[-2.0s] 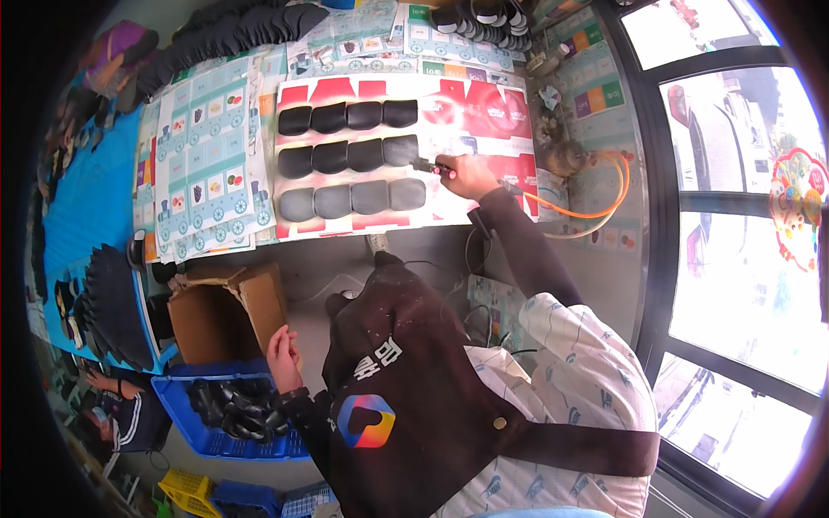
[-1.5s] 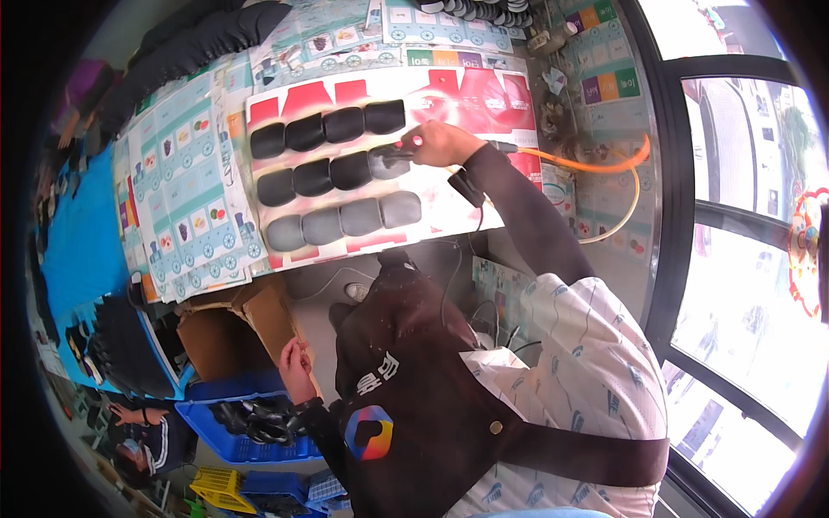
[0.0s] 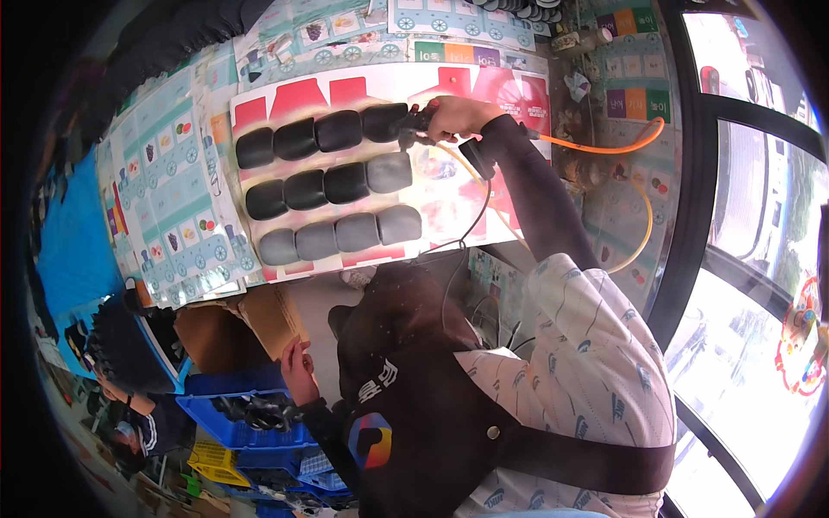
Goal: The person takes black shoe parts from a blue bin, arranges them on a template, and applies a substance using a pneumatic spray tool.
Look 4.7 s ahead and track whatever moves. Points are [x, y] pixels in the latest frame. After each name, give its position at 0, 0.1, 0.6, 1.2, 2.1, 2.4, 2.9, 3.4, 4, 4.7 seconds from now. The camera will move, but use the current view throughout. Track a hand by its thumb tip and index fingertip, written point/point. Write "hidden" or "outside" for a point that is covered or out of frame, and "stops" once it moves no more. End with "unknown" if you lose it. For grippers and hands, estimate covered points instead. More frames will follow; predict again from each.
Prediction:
black pneumatic spray gun with orange hoses: [414, 126] [420, 129] [428, 169] [382, 216] [381, 213] [375, 215] [357, 174] [349, 143] [363, 137] [380, 177]
left hand: [297, 347]/[299, 339] [298, 347]/[300, 339] [289, 358]/[290, 349] [279, 381]/[279, 372] [275, 367]/[275, 358] [275, 359]/[276, 348] [278, 354]/[279, 344] [283, 351]/[285, 342] [286, 352]/[288, 344] [277, 355]/[278, 345]
right hand: [440, 137]/[444, 135] [444, 141]/[450, 141] [438, 186]/[437, 179] [391, 222]/[384, 211] [396, 222]/[393, 215] [391, 220]/[388, 215] [369, 180]/[355, 169] [361, 152]/[364, 148] [383, 152]/[383, 146] [396, 186]/[392, 177]

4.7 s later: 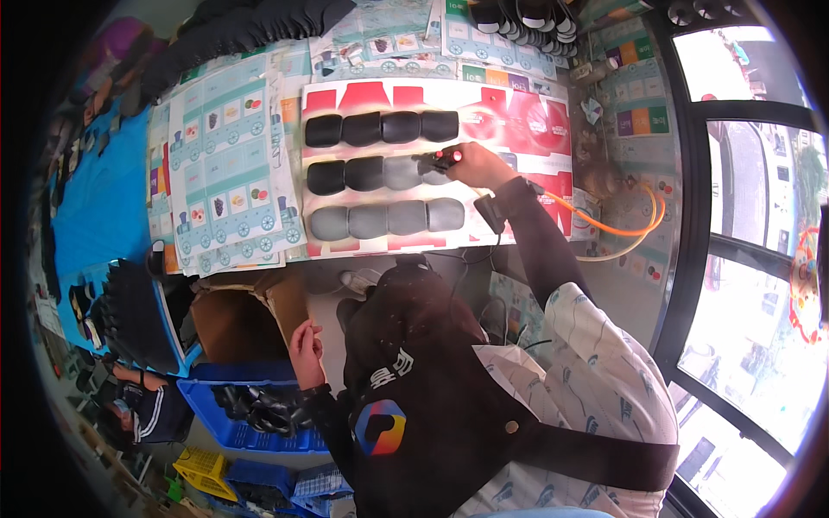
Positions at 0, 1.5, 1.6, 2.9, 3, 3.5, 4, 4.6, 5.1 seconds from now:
black pneumatic spray gun with orange hoses: [439, 161] [390, 200] [391, 200] [381, 127] [387, 128] [397, 130] [374, 166] [354, 192] [352, 190]
left hand: [308, 330]/[310, 322] [280, 343]/[283, 335] [280, 343]/[283, 334] [281, 329]/[285, 322] [281, 329]/[285, 322] [281, 333]/[285, 325] [280, 341]/[283, 332] [277, 359]/[279, 349] [276, 357]/[277, 348]
right hand: [453, 168]/[447, 163] [407, 202]/[404, 197] [407, 202]/[404, 197] [398, 139]/[403, 142] [403, 144]/[408, 145] [409, 147]/[414, 147] [385, 180]/[385, 170] [365, 197]/[361, 188] [356, 196]/[352, 187]

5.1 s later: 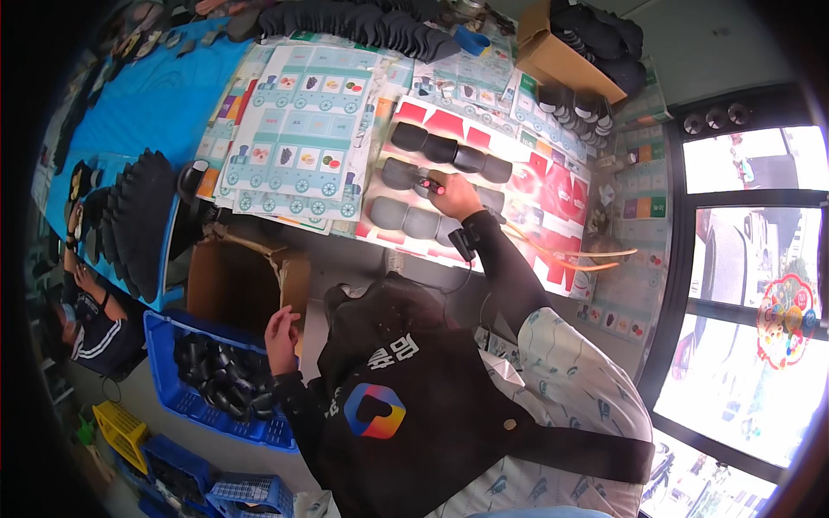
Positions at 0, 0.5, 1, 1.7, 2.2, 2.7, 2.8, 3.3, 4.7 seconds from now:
black pneumatic spray gun with orange hoses: [429, 185] [430, 188] [423, 193] [417, 198] [419, 202] [420, 198] [416, 198] [416, 202] [418, 189]
left hand: [286, 316]/[289, 308] [291, 279]/[297, 274] [297, 219]/[298, 224] [284, 222]/[285, 228] [272, 290]/[276, 284] [265, 313]/[268, 305] [265, 313]/[268, 305] [269, 311]/[272, 302] [277, 308]/[280, 300]
right hand: [431, 190]/[428, 184] [435, 194]/[434, 188] [429, 197]/[426, 190] [428, 206]/[427, 199] [429, 210]/[429, 201] [429, 206]/[428, 199] [427, 206]/[425, 199] [429, 209]/[426, 202] [427, 194]/[424, 189]

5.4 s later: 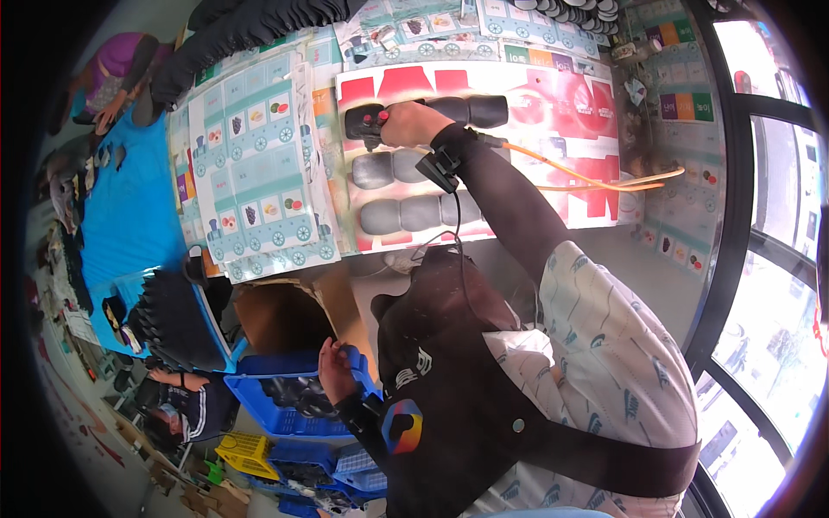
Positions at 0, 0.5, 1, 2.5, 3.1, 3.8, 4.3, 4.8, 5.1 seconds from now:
black pneumatic spray gun with orange hoses: [373, 129] [383, 127] [396, 138] [396, 119] [387, 124] [390, 135] [401, 132] [402, 98] [379, 76]
left hand: [326, 346]/[330, 338] [327, 347]/[329, 335] [327, 348]/[329, 339] [321, 358]/[324, 348] [322, 359]/[324, 349] [326, 361]/[327, 351] stops
right hand: [389, 131]/[397, 141] [401, 138]/[408, 143] [420, 153]/[427, 158] [409, 129]/[402, 110] [401, 131]/[392, 116] [397, 141]/[389, 132] [412, 139]/[407, 130] [413, 107]/[408, 97] [391, 84]/[394, 83]

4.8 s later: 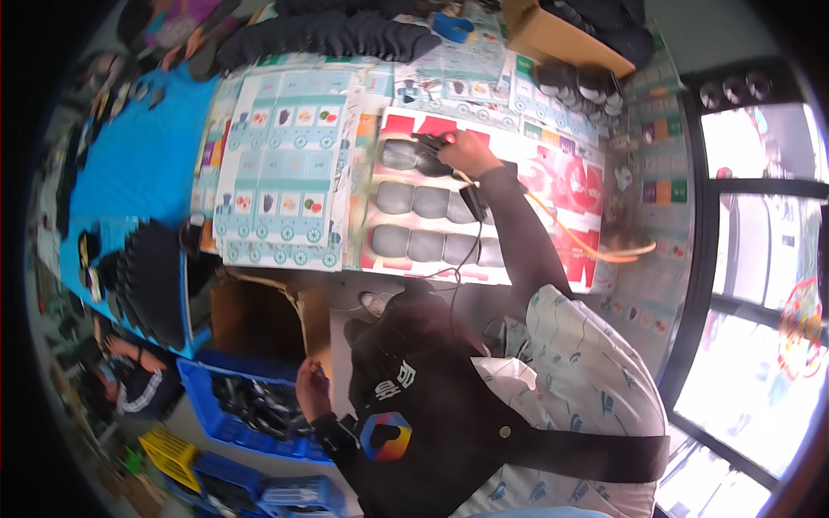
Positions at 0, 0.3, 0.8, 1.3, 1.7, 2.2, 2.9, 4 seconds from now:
black pneumatic spray gun with orange hoses: [434, 142] [420, 118] [413, 116] [426, 118] [440, 142] [471, 154] [465, 169] [454, 170]
left hand: [305, 368]/[311, 360] [306, 370]/[312, 363] [307, 371]/[311, 361] [307, 367]/[313, 358] [318, 372]/[318, 362] [309, 375]/[310, 364] [316, 368]/[319, 360] [328, 375]/[329, 366]
right hand: [442, 151]/[437, 143] [429, 128]/[430, 129] [430, 129]/[432, 134] [442, 132]/[443, 137] [458, 155]/[458, 155] [479, 165]/[478, 165] [476, 181]/[468, 165] [460, 177]/[452, 165]

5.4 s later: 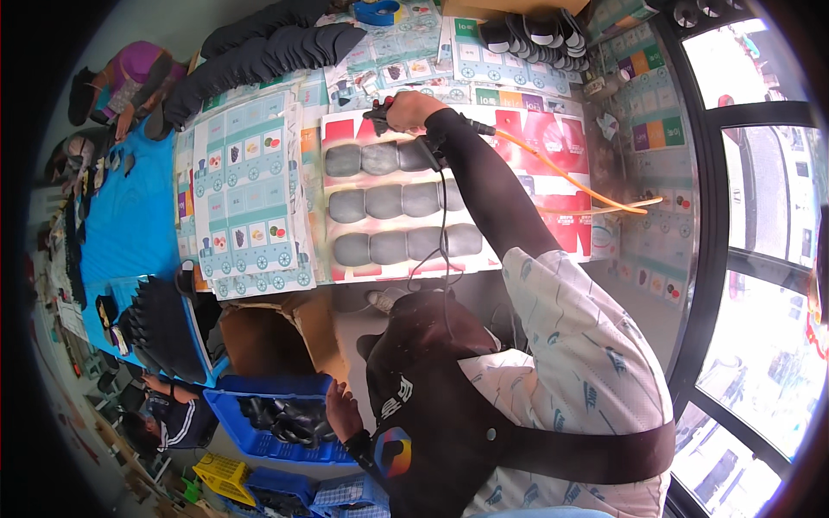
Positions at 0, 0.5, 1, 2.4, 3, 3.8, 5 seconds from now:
black pneumatic spray gun with orange hoses: [381, 114] [394, 119] [375, 114] [446, 158] [444, 163] [454, 168] [420, 113]
left hand: [334, 390]/[334, 381] [354, 354]/[346, 341] [465, 274]/[462, 258] [394, 348]/[392, 336] [394, 352]/[389, 339] [390, 332]/[399, 322] [413, 328]/[419, 311]
right hand: [399, 121]/[405, 127] [417, 124]/[421, 130] [397, 124]/[399, 124] [454, 169]/[448, 150] [452, 171]/[443, 163] [467, 172]/[460, 166] [445, 121]/[447, 122]

